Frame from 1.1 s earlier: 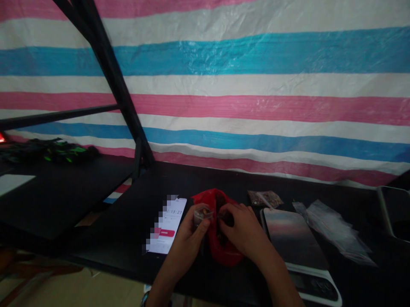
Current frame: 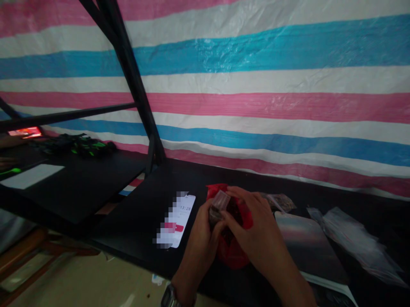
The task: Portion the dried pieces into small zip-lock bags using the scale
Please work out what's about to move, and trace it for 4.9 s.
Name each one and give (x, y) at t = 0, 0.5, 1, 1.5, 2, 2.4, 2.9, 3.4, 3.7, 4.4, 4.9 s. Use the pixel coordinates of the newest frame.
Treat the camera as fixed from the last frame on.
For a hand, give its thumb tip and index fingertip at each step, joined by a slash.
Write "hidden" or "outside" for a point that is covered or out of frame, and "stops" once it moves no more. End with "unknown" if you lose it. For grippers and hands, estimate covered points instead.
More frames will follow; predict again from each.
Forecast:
small clear plastic cup: (221, 202) (236, 204) (229, 210) (231, 212) (229, 206) (221, 204) (221, 202) (231, 215) hidden hidden hidden
small zip-lock bag of dried pieces: (215, 217) (200, 213) (203, 212) (206, 218) (197, 209) (215, 218) (213, 215) (211, 213) (213, 215) (230, 210) (232, 215)
left hand: (220, 217)/(215, 200) (205, 216)/(199, 199) (197, 204)/(202, 199) (192, 199)/(203, 198) (204, 207)/(197, 199) (224, 218)/(215, 203) (222, 214)/(211, 201) (221, 208)/(211, 198) (221, 212)/(208, 200) (231, 221)/(222, 200) (222, 212)/(225, 208)
right hand: (228, 210)/(224, 191) (239, 208)/(234, 200) (230, 210)/(228, 205) (227, 212)/(226, 207) (233, 205)/(231, 203) (231, 216)/(222, 205) (229, 210)/(223, 204) (234, 218)/(227, 215) (232, 214)/(226, 208) (242, 207)/(238, 210) (237, 212)/(231, 210)

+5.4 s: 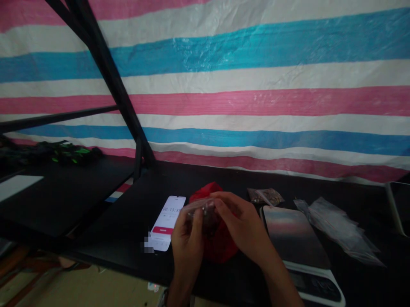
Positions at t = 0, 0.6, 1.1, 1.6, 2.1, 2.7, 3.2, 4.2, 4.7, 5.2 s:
red plastic bag of dried pieces: (215, 230) (215, 230) (215, 230) (215, 230) (215, 230) (215, 230) (215, 230) (215, 230) (226, 230) (223, 230)
small clear plastic cup: hidden hidden hidden (233, 204) (218, 206) (213, 206) (225, 210) (226, 213) stops
small zip-lock bag of dried pieces: (205, 211) (195, 221) (200, 219) (208, 221) (209, 221) (206, 222) (200, 221) (221, 221) (287, 229) (294, 232)
left hand: (199, 206)/(201, 205) (202, 222)/(196, 216) (213, 225)/(203, 209) (218, 213)/(212, 212) (224, 215)/(218, 207) (221, 217)/(217, 209) (212, 214)/(204, 206) (202, 215)/(212, 203) (208, 217)/(202, 202) (186, 219)/(191, 214)
right hand: (215, 199)/(208, 200) (223, 216)/(218, 215) (229, 229)/(225, 231) (236, 203)/(235, 203) (223, 212)/(218, 207) (217, 216)/(211, 210) (228, 208)/(226, 207) (238, 205)/(235, 213) (300, 205)/(297, 203) (255, 222)/(238, 213)

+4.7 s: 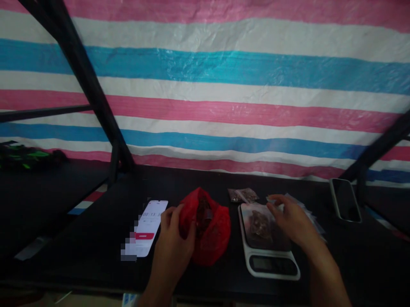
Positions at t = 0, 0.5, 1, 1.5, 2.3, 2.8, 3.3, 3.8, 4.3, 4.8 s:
red plastic bag of dried pieces: (206, 229) (200, 229) (206, 228) (221, 224) (208, 215) (207, 218) (200, 220) stops
small zip-lock bag of dried pieces: (259, 223) (263, 224) (263, 224) (263, 224) (258, 222) (260, 208) (217, 213) (207, 221) (203, 219) (214, 223)
left hand: (190, 218)/(184, 205) (167, 222)/(173, 216) (174, 229)/(188, 221) (213, 249)/(223, 232) (220, 241)/(229, 222) (200, 225)/(209, 211) (208, 225)/(204, 209) (217, 227)/(208, 221) (213, 227)/(207, 220) (219, 228)/(208, 216)
right hand: (269, 201)/(267, 200) (232, 219)/(218, 213) (243, 211)/(229, 219) (264, 210)/(258, 205) (263, 207)/(257, 206) (267, 198)/(266, 197) (214, 192)/(217, 186) (204, 212)/(200, 226) (202, 213)/(193, 218) (214, 205)/(214, 205)

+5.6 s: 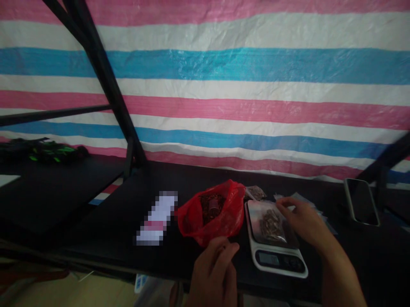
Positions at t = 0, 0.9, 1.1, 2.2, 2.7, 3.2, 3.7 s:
small zip-lock bag of dried pieces: (270, 223) (268, 221) (269, 222) (228, 243) (208, 242) (205, 226) (208, 223)
left hand: (220, 256)/(235, 245) (240, 279)/(261, 272) (247, 277)/(263, 271) (253, 242)/(244, 231) (215, 232)/(208, 219) (209, 216)/(204, 211) (210, 216)/(205, 208)
right hand: (277, 203)/(277, 207) (276, 205)/(269, 206) (277, 203)/(270, 203) (236, 220)/(232, 225) (216, 206)/(214, 206) (210, 202)/(216, 203) (212, 208)/(212, 205)

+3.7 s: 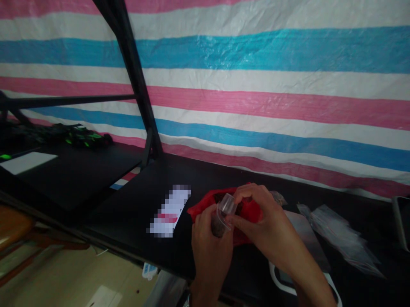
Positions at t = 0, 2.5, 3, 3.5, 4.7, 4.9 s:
small zip-lock bag of dried pieces: (220, 223) (293, 235) (292, 234) (288, 231) (238, 228) (237, 228)
right hand: (231, 210)/(232, 206) (303, 199)/(292, 200) (304, 210)/(294, 210) (290, 212)/(289, 219) (246, 218)/(246, 206) (243, 215)/(242, 197)

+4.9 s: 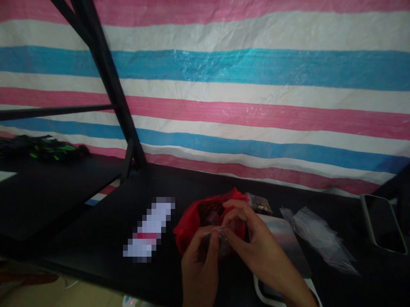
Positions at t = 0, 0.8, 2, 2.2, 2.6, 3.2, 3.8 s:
red plastic bag of dried pieces: (206, 220) (206, 220) (206, 229) (206, 227) (208, 227) (206, 223) (206, 223)
small zip-lock bag of dried pieces: (218, 242) (209, 245) (268, 203) stops
empty clear zip-lock bag: hidden hidden hidden hidden (308, 209) (228, 251) (198, 253)
left hand: (217, 230)/(221, 231) (205, 232)/(205, 237) (179, 245)/(180, 242) (179, 247)/(182, 244) (200, 258)/(205, 257) (250, 264)/(237, 237) (206, 248)/(209, 234)
right hand: (222, 228)/(222, 209) (210, 237)/(202, 223) (285, 210)/(283, 209) (289, 214)/(286, 215) (316, 201)/(314, 201) (241, 254)/(230, 273) (209, 217)/(203, 213)

